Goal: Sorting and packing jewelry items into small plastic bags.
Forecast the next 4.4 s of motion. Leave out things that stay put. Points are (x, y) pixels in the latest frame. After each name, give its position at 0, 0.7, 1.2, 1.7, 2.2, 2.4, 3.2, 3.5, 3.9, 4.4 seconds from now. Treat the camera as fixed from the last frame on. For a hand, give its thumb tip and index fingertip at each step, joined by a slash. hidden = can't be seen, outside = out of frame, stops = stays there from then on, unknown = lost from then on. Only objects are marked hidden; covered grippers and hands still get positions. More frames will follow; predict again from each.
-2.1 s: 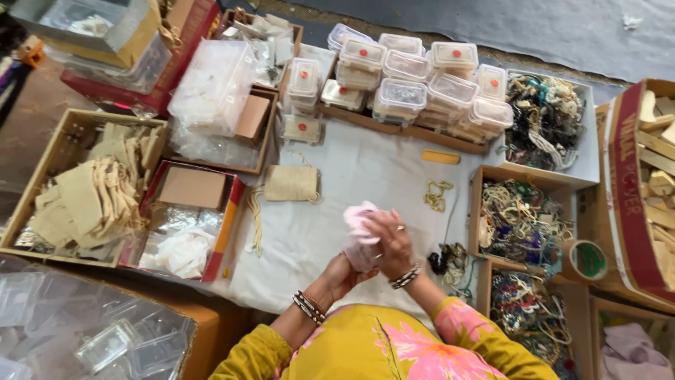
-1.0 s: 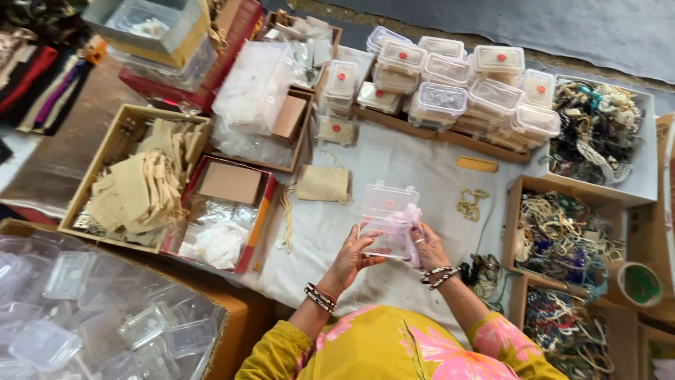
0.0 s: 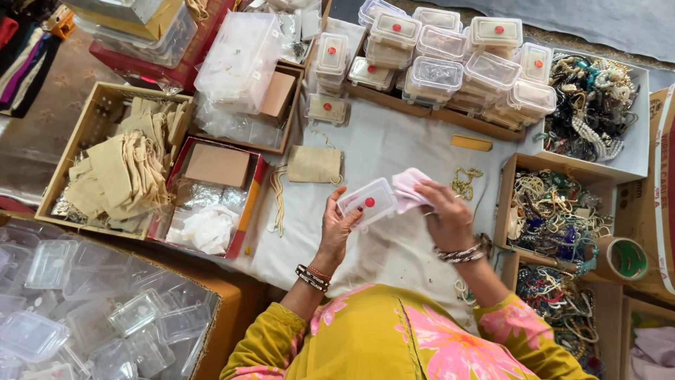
pink cloth: (410, 188) (427, 197) (406, 197) (410, 200) (404, 214) (413, 200) (396, 199) (393, 195) (390, 193) (411, 207)
clear plastic box with red sticker: (367, 204) (383, 220) (385, 226) (396, 237) (366, 219) (382, 225) (391, 232) (377, 221) (390, 229) (394, 222)
left hand: (362, 212)/(347, 190) (371, 222)/(369, 207) (389, 222)/(384, 211) (397, 241)/(380, 224) (365, 208)/(346, 200) (371, 215)/(356, 211) (387, 234)/(386, 218) (370, 226)/(368, 212) (387, 231)/(387, 215) (397, 226)/(388, 200)
right hand: (420, 209)/(414, 190) (429, 206)/(429, 193) (420, 200)/(401, 198) (418, 204)/(408, 202) (399, 221)/(390, 215) (411, 212)/(410, 204) (408, 204)/(404, 198) (399, 213)/(401, 200) (403, 197)/(400, 193) (429, 200)/(402, 197)

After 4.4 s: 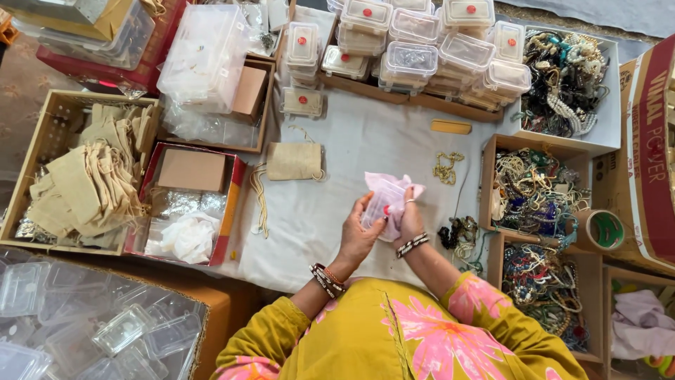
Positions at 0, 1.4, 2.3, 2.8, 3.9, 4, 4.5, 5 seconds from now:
pink cloth: (393, 196) (396, 203) (358, 202) (402, 176) (359, 223) (359, 217) (409, 206) (414, 208)
clear plastic box with red sticker: (379, 213) (379, 188) (371, 226) (371, 206) (372, 241) (373, 241) (329, 223) (191, 225)
left hand: (381, 218)/(370, 192) (365, 198)/(358, 177) (367, 207)/(377, 201) (365, 211)/(363, 189) (375, 221)/(379, 217) (376, 222)/(381, 217) (325, 224)/(323, 207) (182, 239)/(165, 216)
right hand: (411, 188)/(384, 187) (390, 198)/(391, 186) (366, 210)/(360, 204) (404, 186)/(404, 177) (371, 226)/(363, 215) (377, 221)/(370, 212) (403, 228)/(401, 213) (404, 241)/(401, 218)

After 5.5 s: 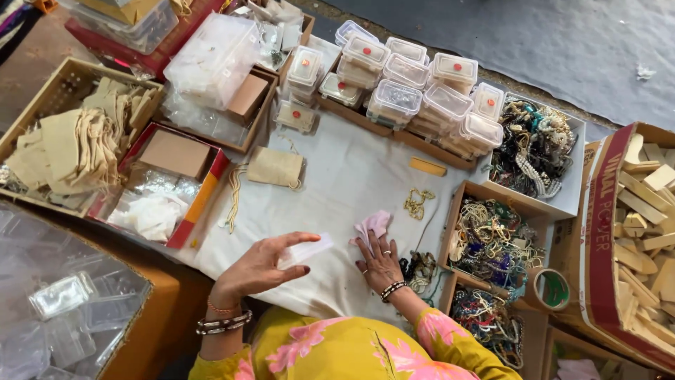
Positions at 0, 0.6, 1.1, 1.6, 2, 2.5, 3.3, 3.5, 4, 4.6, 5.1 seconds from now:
pink cloth: (372, 226) (372, 226) (364, 232) (289, 176) (342, 211) (288, 189) (330, 218) (330, 215) (291, 186) (338, 196) (338, 166)
clear plastic box with red sticker: (304, 250) (79, 176) outside (317, 214) (304, 220) (300, 244) (305, 216) (306, 217) (293, 206) (314, 224) (309, 225)
left hand: (308, 272)/(317, 239) (126, 194)/(70, 184) (6, 104)/outside (295, 210)/(302, 202) (291, 213)/(303, 202) (307, 219)/(314, 221) (298, 227)/(303, 192) (299, 230)/(304, 194) (292, 216)/(296, 189) (280, 223)/(302, 195) (294, 207)/(308, 219)
right hand: (358, 264)/(360, 239) (359, 268)/(360, 242) (359, 258)/(354, 242) (292, 213)/(293, 194) (347, 215)/(347, 220) (297, 222)/(293, 202) (337, 227)/(332, 226) (337, 225)/(332, 227) (297, 228)/(307, 205) (352, 209)/(347, 206) (353, 188)/(358, 194)

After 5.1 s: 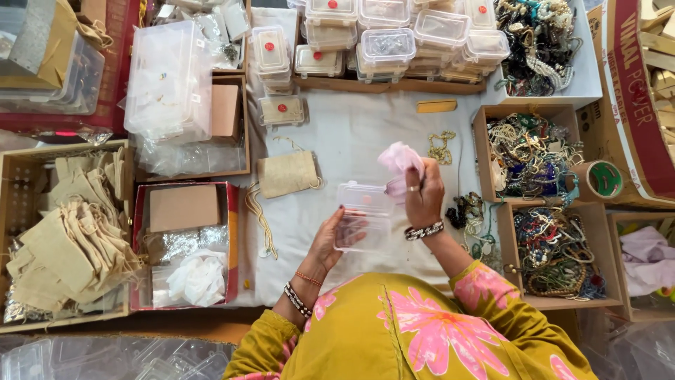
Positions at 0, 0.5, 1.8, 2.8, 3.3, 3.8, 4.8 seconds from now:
pink cloth: (402, 167) (364, 195) (368, 221) (378, 207) (390, 209) stops
clear plastic box with red sticker: (363, 217) (353, 176) (390, 177) (333, 201) (347, 189) stops
beige drawstring pouch: (287, 174) (287, 174) (287, 174) (287, 174) (283, 171) (313, 177) (347, 205)
left hand: (343, 209)/(360, 213) (320, 192)/(333, 188) (338, 194)/(347, 187) (331, 190)/(345, 187) (318, 188)/(308, 165) (298, 172)/(306, 160) (339, 197)/(343, 191)
right hand: (402, 168)/(407, 171) (356, 230)/(355, 218) (360, 223)/(360, 216) (396, 208)/(397, 190) (395, 206)/(394, 198) (406, 200)/(407, 184) (364, 213)/(357, 198)

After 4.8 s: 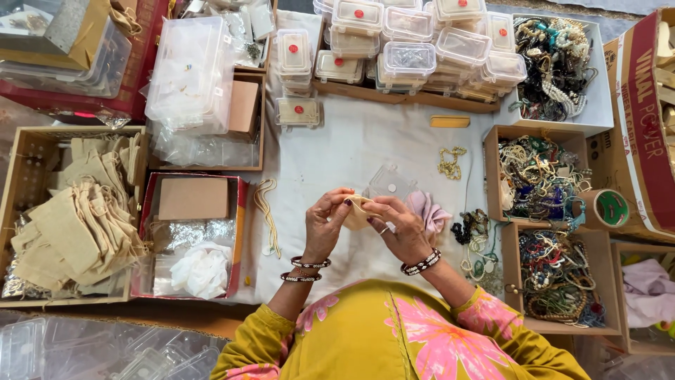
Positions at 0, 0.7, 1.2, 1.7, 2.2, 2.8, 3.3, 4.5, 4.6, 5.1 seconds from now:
beige drawstring pouch: (356, 212) (363, 208) (361, 219) (366, 219) (370, 220) (368, 213) (367, 219) (349, 195) (350, 195) (371, 222)
left hand: (348, 204)/(352, 198) (354, 203)/(360, 200) (359, 205)/(364, 204) (353, 204)/(359, 199) (359, 201)/(367, 202) (359, 204)/(370, 195) (365, 205)/(366, 206) (367, 208)/(367, 210) (367, 208)/(367, 210) (365, 206)/(376, 203)
right hand: (371, 222)/(366, 206) (373, 218)/(375, 202) (372, 228)/(365, 217) (372, 223)/(374, 215) (379, 218)/(376, 205) (384, 215)/(382, 201) (377, 225)/(375, 214) (368, 239)/(367, 226) (372, 237)/(367, 224) (383, 221)/(383, 212)

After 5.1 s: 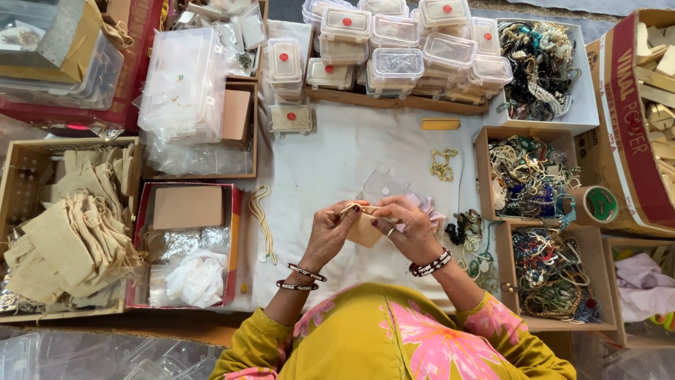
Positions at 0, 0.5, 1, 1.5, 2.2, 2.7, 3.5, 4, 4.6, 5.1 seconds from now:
beige drawstring pouch: (364, 225) (342, 220) (368, 222) (368, 217) (370, 240) (399, 215) (367, 216) (366, 215) (378, 212) (368, 216)
left hand: (358, 210)/(369, 207) (373, 224)/(383, 221) (365, 225)/(367, 209) (365, 225)/(365, 204) (361, 243)/(362, 240) (351, 203)/(337, 191) (345, 226)/(342, 215) (345, 219)/(343, 212) (357, 221)/(346, 190) (363, 221)/(370, 214)
right hand: (376, 224)/(376, 215) (372, 253)/(370, 234) (380, 219)/(391, 189) (383, 224)/(381, 206) (375, 247)/(373, 225) (411, 222)/(415, 205) (384, 233)/(374, 229) (371, 240)/(368, 225) (397, 207)/(393, 200) (375, 231)/(379, 204)

